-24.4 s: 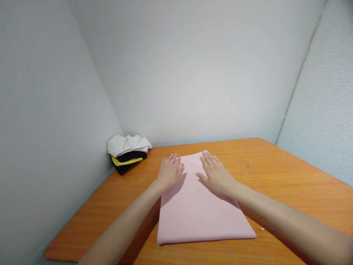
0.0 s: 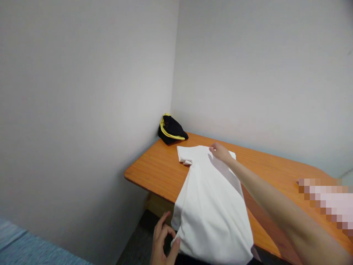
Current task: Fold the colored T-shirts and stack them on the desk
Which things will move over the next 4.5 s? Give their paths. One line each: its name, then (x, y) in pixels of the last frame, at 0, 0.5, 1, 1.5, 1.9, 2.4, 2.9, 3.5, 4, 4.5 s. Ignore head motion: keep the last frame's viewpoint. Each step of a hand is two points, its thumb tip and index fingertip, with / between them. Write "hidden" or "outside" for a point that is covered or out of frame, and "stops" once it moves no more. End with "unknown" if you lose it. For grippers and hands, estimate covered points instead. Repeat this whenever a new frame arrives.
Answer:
white T-shirt: (212, 202) (214, 201) (228, 212) (245, 211) (262, 220) (260, 223) (239, 205) (230, 192) (247, 193) (247, 198)
left hand: (178, 236)/(176, 241) (191, 234)/(180, 218) unknown
right hand: (210, 149)/(209, 148) (216, 162)/(219, 155) (232, 161)/(231, 155) (267, 183)/(269, 193) outside (315, 249)/outside (218, 172)/(223, 159) unknown

